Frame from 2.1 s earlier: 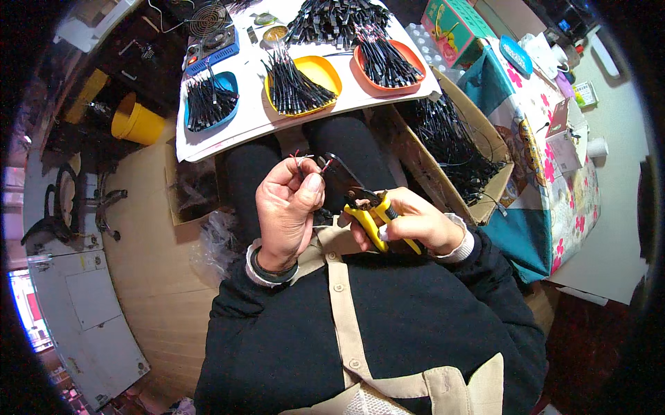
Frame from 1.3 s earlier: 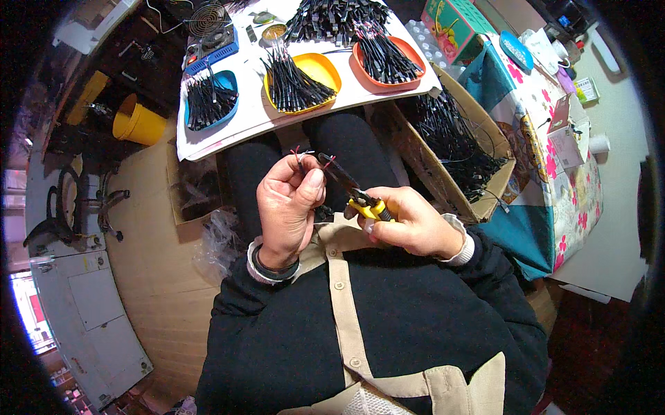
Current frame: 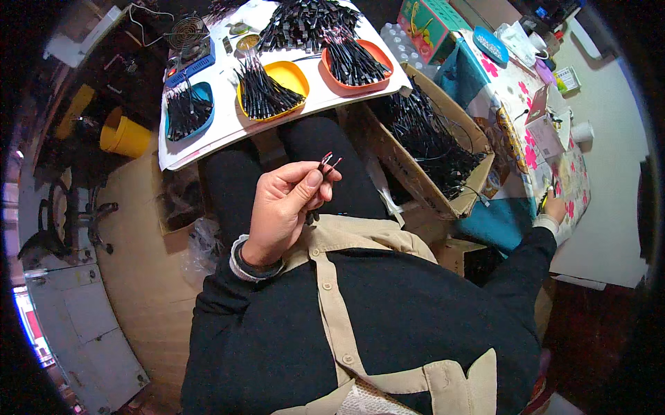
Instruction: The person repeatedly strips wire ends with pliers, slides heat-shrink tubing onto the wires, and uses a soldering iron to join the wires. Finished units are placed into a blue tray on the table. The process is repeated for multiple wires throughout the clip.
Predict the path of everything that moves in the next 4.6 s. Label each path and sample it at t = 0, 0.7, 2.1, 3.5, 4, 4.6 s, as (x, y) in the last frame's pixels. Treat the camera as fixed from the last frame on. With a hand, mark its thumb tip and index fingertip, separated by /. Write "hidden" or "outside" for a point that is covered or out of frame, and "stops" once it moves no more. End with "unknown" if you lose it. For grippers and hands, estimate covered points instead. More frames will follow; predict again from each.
bunch of short black cables: (320, 174) (300, 169) (245, 143) (219, 147) (253, 137) (271, 143)
long black USB cable: hidden hidden outside (234, 149) (253, 145) (269, 150)
left hand: (318, 171)/(335, 172) (296, 172)/(316, 177) (242, 145)/(253, 148) (219, 153)/(234, 145) (249, 142)/(264, 137) (265, 150)/(280, 151)
right hand: (547, 188)/(555, 201) (313, 161)/(304, 158) outside (245, 111)/(241, 109) (271, 138)/(263, 128) (279, 143)/(279, 134)

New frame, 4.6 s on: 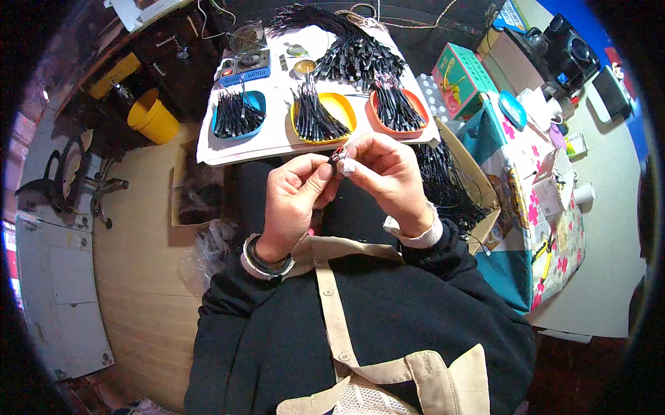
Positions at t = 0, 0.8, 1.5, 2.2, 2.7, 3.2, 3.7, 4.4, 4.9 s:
bunch of short black cables: (334, 163) (339, 184) (329, 176) (332, 185) (335, 202) (339, 198) (343, 205) (342, 203) (331, 221)
long black USB cable: (330, 168) (336, 187) (327, 179) (330, 187) (332, 204) (336, 200) (340, 206) (340, 206) (329, 222)
left hand: (326, 167)/(337, 171) (332, 185)/(343, 190) (326, 178)/(335, 178) (331, 191)/(337, 192) (331, 203)/(337, 213) (330, 212)/(339, 199) (335, 211)/(340, 206) (337, 209)/(338, 202) (326, 222)/(334, 225)
right hand: (343, 164)/(343, 157) (352, 165)/(338, 160) (332, 166)/(338, 150) (337, 178)/(347, 181) (360, 208)/(351, 181) (352, 201)/(350, 204) (360, 207)/(358, 196) (354, 207)/(354, 197) (346, 225)/(343, 214)

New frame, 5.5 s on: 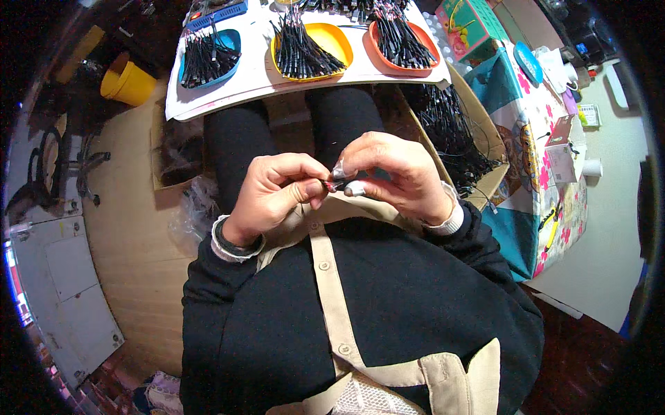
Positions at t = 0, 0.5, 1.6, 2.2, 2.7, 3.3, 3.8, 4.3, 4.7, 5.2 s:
bunch of short black cables: (328, 185) (334, 180) (336, 176) (335, 133) (281, 32) (278, 0) (286, 3) outside (215, 4) (221, 0)
long black USB cable: (325, 186) (331, 181) (334, 177) (333, 135) (276, 33) (229, 97) (229, 100) (234, 80) (212, 108) (206, 114)
left hand: (321, 186)/(329, 188) (313, 178)/(327, 178) (329, 175)/(345, 176) (328, 143)/(339, 137) (271, 33)/(276, 30) (274, 4)/(272, 5) (276, 9)/(275, 9) outside (211, 4)/(213, 2) (217, 2)/(217, 2)
right hand: (351, 190)/(347, 172) (349, 174)/(340, 180) (352, 173)/(354, 162) (342, 141)/(348, 126) (346, 58)/(338, 54) (330, 85)/(324, 83) (329, 86)/(324, 84) (329, 89)/(324, 87) (321, 90)/(318, 91) (320, 88)/(317, 86)

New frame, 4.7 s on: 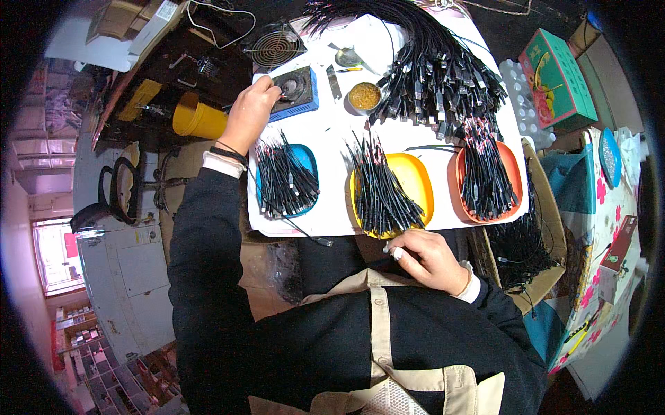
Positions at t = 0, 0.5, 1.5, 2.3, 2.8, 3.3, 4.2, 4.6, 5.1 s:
bunch of short black cables: (279, 95) (285, 84) (441, 252) hidden hidden hidden hidden hidden hidden
long black USB cable: (296, 227) (291, 227) (429, 281) hidden hidden hidden hidden hidden hidden
bunch of short black cables: hidden hidden hidden hidden (282, 142) (299, 200) (385, 273) (393, 275) (392, 288)
left hand: (274, 97)/(275, 92) (280, 88)/(281, 86) (437, 280)/(444, 231) (281, 187)/(280, 183) (286, 145)/(282, 148) (294, 196)/(307, 195) (380, 272)/(393, 253) (385, 275)/(394, 264) (386, 286)/(397, 280)
right hand: (397, 253)/(394, 249) (396, 251)/(393, 245) (409, 297)/(408, 282) (549, 191)/(550, 192) (390, 207)/(402, 201) (401, 211)/(408, 212) (387, 286)/(387, 280) (415, 276)/(416, 264) (408, 284)/(402, 278)

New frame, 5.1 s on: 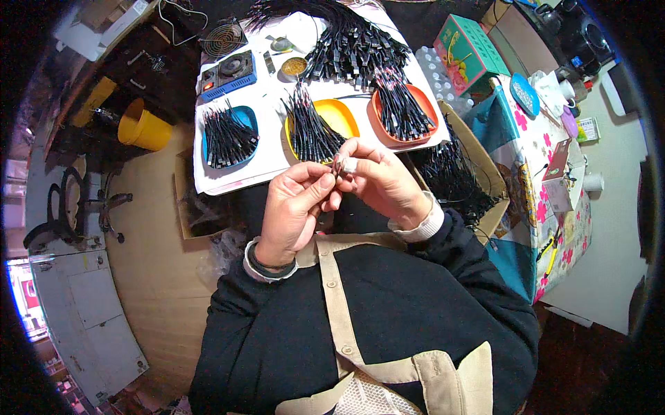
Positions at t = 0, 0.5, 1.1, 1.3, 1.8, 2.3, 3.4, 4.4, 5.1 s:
bunch of short black cables: (334, 174) (341, 180) (339, 162) (340, 160) (336, 158) (333, 156) (336, 155) (337, 163) (299, 152)
left hand: (328, 176)/(337, 170) (334, 182)/(342, 176) (336, 163)/(341, 162) (338, 159)/(345, 161) (327, 134)/(335, 133) (327, 144)/(336, 137) (331, 159)/(335, 147) (336, 168)/(346, 170) (299, 154)/(306, 152)
right hand: (346, 160)/(340, 160) (353, 167)/(343, 167) (406, 101)/(408, 98) (416, 101)/(422, 102) (395, 127)/(399, 127) (340, 167)/(335, 163) (352, 145)/(348, 143) (345, 154)/(338, 154) (318, 25)/(325, 23)

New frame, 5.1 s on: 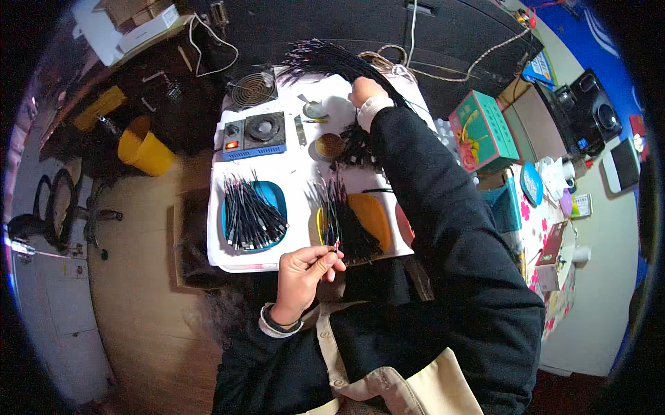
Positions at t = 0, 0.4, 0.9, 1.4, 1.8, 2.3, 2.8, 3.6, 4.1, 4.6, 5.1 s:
bunch of short black cables: (334, 252) (308, 247) (285, 276) (328, 324) (321, 325) (346, 306) (370, 312) (355, 280) (349, 292) (346, 315) (357, 317)
long black USB cable: (359, 83) (378, 65) (326, 318) (336, 306) (326, 326) (344, 309) (368, 314) (353, 283) (347, 295) (343, 317) (355, 319)
left hand: (333, 255)/(340, 253) (302, 230)/(316, 226) (273, 268)/(290, 267) (325, 327)/(333, 316) (311, 321)/(329, 307) (340, 311)/(353, 297) (361, 312)/(372, 310) (352, 286)/(360, 278) (349, 295)/(357, 289) (341, 320)/(347, 318) (353, 320)/(356, 317)
right hand: (353, 92)/(359, 91) (376, 76)/(382, 88) (332, 318)/(335, 308) (353, 294)/(346, 285) (343, 321)/(341, 312) (363, 301)/(359, 292) (382, 302)/(373, 293) (361, 273)/(367, 271) (355, 293)/(363, 287) (374, 303)/(371, 289) (370, 312)/(371, 311)

